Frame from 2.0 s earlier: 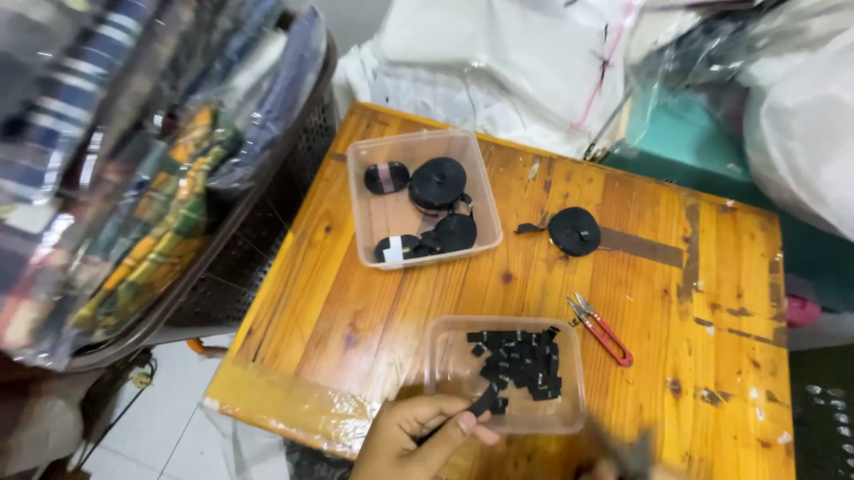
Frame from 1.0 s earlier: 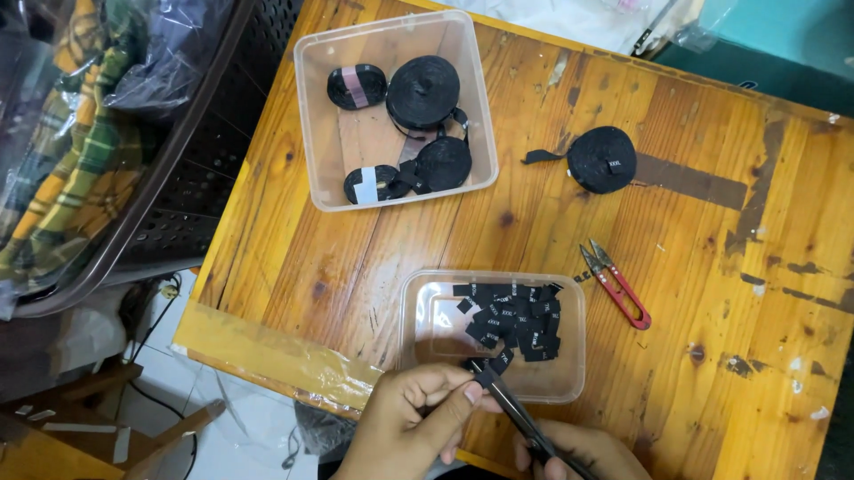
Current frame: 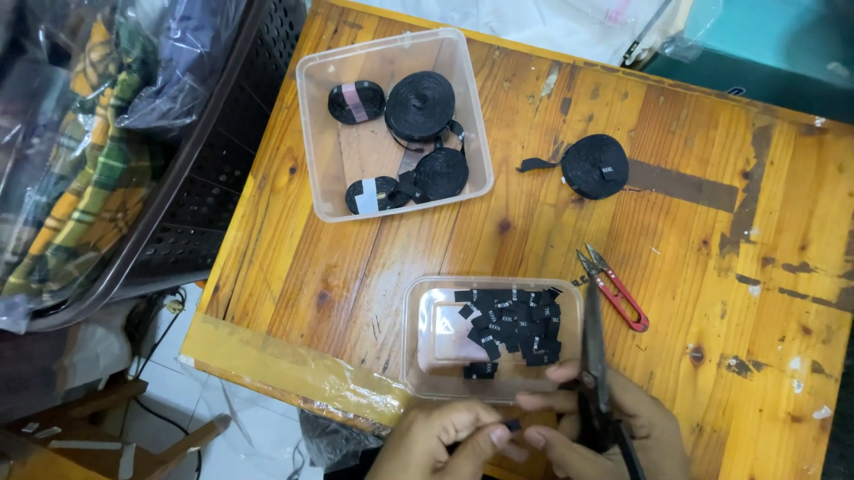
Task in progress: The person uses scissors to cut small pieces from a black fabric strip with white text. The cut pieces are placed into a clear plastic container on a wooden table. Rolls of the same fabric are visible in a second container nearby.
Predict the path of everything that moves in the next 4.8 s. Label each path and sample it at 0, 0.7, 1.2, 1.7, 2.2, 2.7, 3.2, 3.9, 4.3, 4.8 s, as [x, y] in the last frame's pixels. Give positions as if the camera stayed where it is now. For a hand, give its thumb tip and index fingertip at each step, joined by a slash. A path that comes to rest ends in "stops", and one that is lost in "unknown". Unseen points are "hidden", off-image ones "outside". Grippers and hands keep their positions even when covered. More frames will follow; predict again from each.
large black scissors: [596, 397] [648, 398] [550, 440] [546, 426] [545, 423] [547, 425] [569, 423] [591, 418] [541, 446] [534, 433]
black fabric strip with white text: [507, 427] [497, 383] [486, 372] [495, 379] [495, 381] [491, 386] [486, 380] [491, 391] [484, 373] [498, 381]
left hand: [510, 433]/[518, 447] [486, 399]/[498, 410] [478, 383]/[491, 391] [479, 387]/[499, 387] [481, 390]/[500, 387] [480, 391]/[498, 387] [478, 392]/[494, 397] [482, 404]/[494, 406] [465, 387]/[481, 379] [483, 388]/[494, 387]
right hand: [526, 436]/[544, 379] [623, 379]/[574, 379] outside/[531, 468] [554, 462]/[524, 450] [545, 451]/[530, 454] [547, 452]/[539, 462] [564, 464]/[535, 434] [577, 430]/[560, 443] outside/[538, 479] [521, 476]/[528, 471]

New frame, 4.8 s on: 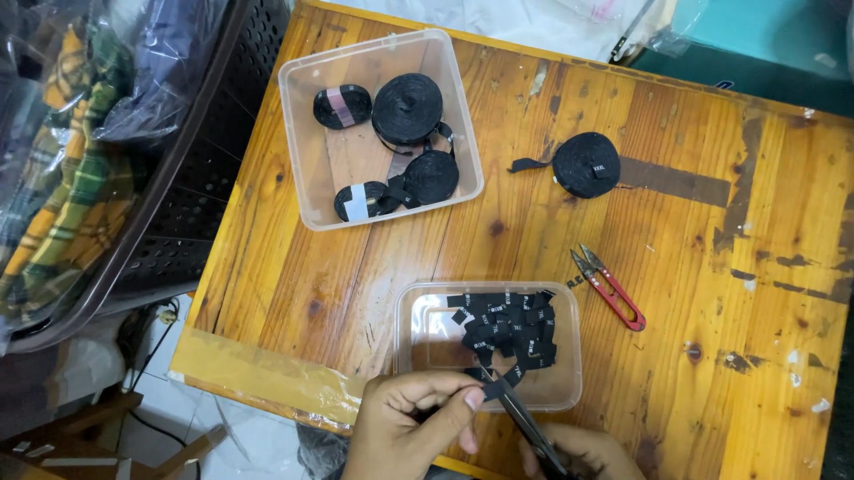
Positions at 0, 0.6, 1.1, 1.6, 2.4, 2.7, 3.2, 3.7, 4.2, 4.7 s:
large black scissors: [534, 436] [535, 436] [536, 438] [561, 419] [582, 412] [548, 447] [537, 439] [537, 438] [535, 434] [554, 401]
black fabric strip with white text: [495, 387] [497, 387] [490, 388] [491, 398] [497, 394] [459, 362] [485, 375] [486, 382] [484, 384] [512, 430]
left hand: [480, 394]/[492, 393] [481, 392]/[494, 388] [481, 392]/[491, 389] [485, 401]/[494, 401] [478, 406]/[484, 403] [448, 377]/[455, 370] [473, 382]/[484, 377] [475, 386]/[483, 384] [476, 389]/[483, 387] [517, 436]/[521, 440]
right hand: outside/[529, 475] [534, 473]/[528, 471] [530, 470]/[533, 472] [544, 462]/[525, 431] [574, 431]/[555, 431] [541, 479]/[539, 478] [519, 479]/[525, 472] [525, 470]/[529, 470] [523, 470]/[533, 470] [516, 425]/[525, 431]

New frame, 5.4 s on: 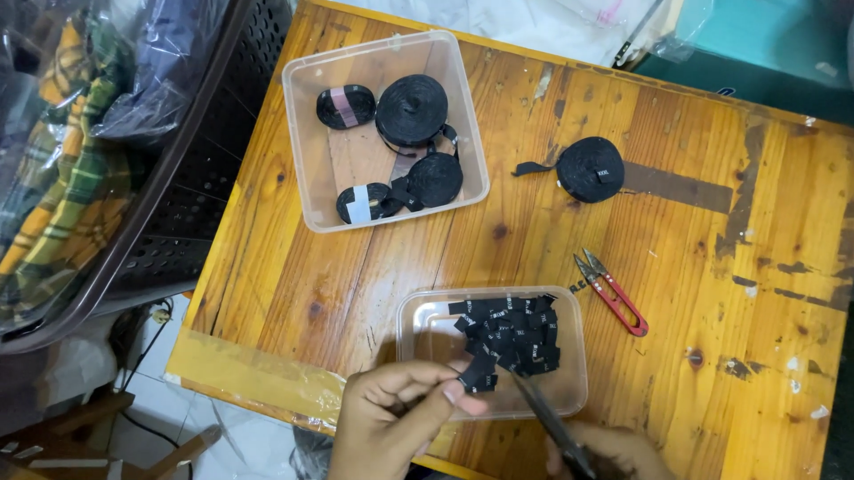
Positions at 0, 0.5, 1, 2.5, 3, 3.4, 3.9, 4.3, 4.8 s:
large black scissors: [563, 441] [539, 447] [537, 445] outside outside outside outside outside outside
black fabric strip with white text: [474, 375] [490, 387] [484, 387] outside outside outside outside outside outside
shallow clear plastic container: [492, 352] [492, 352] [492, 352] [472, 445] outside stops
left hand: [462, 387]/[472, 380] [478, 397]/[489, 395] [477, 393]/[488, 395] outside outside outside outside outside outside
right hand: [552, 476]/[540, 459] outside/[525, 479] [533, 477]/[534, 476] outside/[548, 443] outside outside outside outside outside

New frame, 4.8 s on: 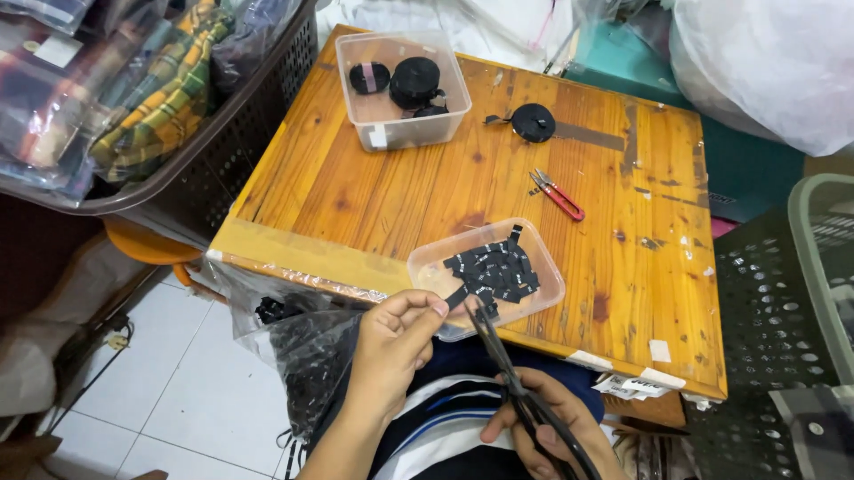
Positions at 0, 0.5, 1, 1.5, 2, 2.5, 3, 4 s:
large black scissors: [516, 388] [509, 385] [508, 383] [506, 382] [547, 367] [567, 345] [508, 388] [503, 379]
black fabric strip with white text: [456, 297] [468, 312] [465, 311] [459, 310] [491, 357] [506, 362] [433, 287] [465, 316]
left hand: [441, 306]/[446, 310] [456, 314]/[458, 322] [455, 313]/[458, 320] [449, 310]/[454, 316] [482, 353]/[490, 359] [491, 376]/[493, 384] [423, 302]/[432, 301] [458, 321]/[460, 330]
right hand: [539, 420]/[500, 376] [527, 410]/[497, 368] [521, 407]/[491, 369] [520, 409]/[491, 376] [516, 398]/[536, 344] [523, 362]/[546, 318] [538, 433]/[485, 381] [509, 396]/[483, 377]

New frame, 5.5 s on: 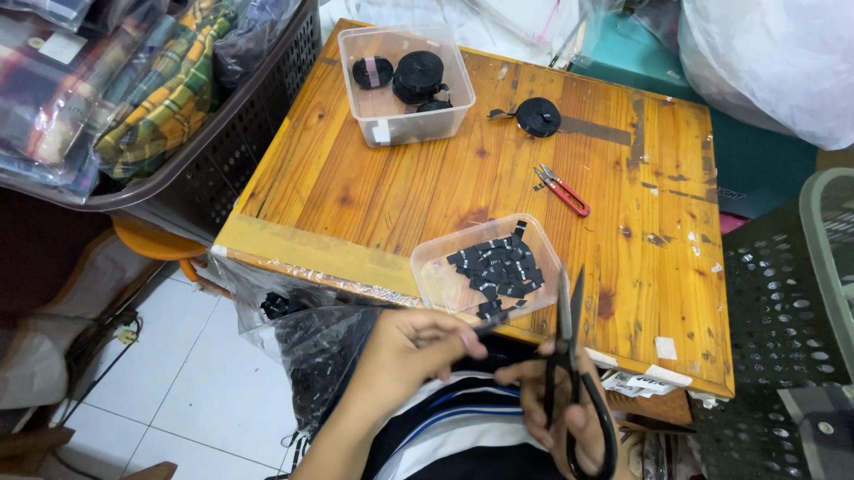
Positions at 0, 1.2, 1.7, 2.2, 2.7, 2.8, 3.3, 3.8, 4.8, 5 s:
large black scissors: [566, 363] [499, 371] [500, 372] [500, 371] [497, 366] [503, 359] [549, 355] [519, 340] [492, 348] [492, 353]
black fabric strip with white text: [490, 324] [460, 304] [464, 296] [463, 297] [447, 294] [448, 295] [501, 381] [474, 357] [420, 289] [414, 281]
left hand: [472, 337]/[481, 339] [450, 308]/[460, 319] [453, 302]/[458, 318] [452, 301]/[460, 319] [450, 300]/[455, 314] [445, 300]/[451, 310] [504, 377]/[498, 397] [477, 351]/[475, 375] [409, 304]/[421, 308] [400, 296]/[413, 318]
right hand: [566, 406]/[541, 351] [500, 382]/[475, 370] [500, 383]/[476, 371] [498, 380]/[475, 372] [495, 385]/[477, 376] [503, 380]/[485, 365] [498, 379]/[528, 339] [478, 358]/[498, 315] [494, 381]/[470, 338] [492, 382]/[468, 347]

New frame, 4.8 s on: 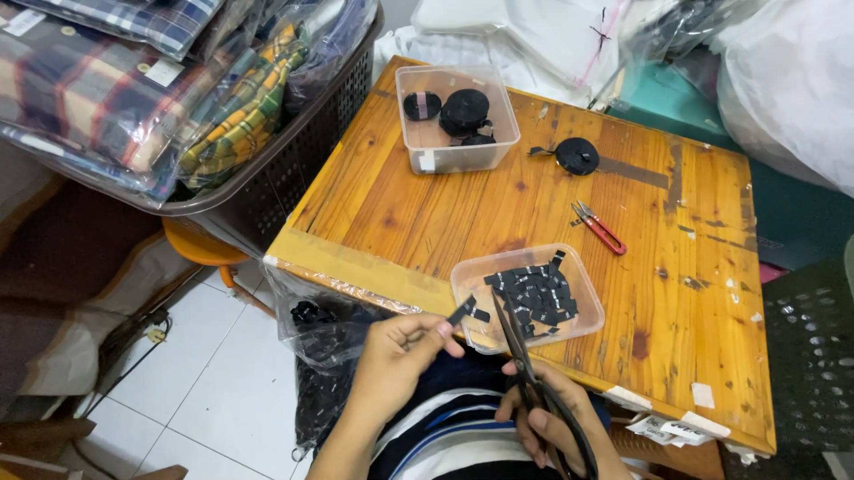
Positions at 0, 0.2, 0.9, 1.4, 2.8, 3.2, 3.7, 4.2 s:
large black scissors: [527, 377] [527, 382] [524, 391] [524, 393] [524, 392] [552, 382] [577, 380] [593, 375]
black fabric strip with white text: [460, 312] [457, 304] [487, 329] [486, 327] [480, 320] [484, 334] [530, 405] [537, 394]
left hand: [450, 326]/[460, 331] [442, 318]/[453, 340] [479, 332]/[486, 346] [479, 330]/[486, 343] [478, 327]/[486, 340] [483, 336]/[489, 353] [531, 401]/[530, 419] [526, 397]/[524, 405]
right hand: [530, 410]/[504, 365] [526, 411]/[501, 374] [527, 404]/[501, 388] [524, 403]/[499, 392] [525, 405]/[501, 391] [547, 406]/[530, 373] [533, 402]/[555, 358] [552, 387]/[573, 355]

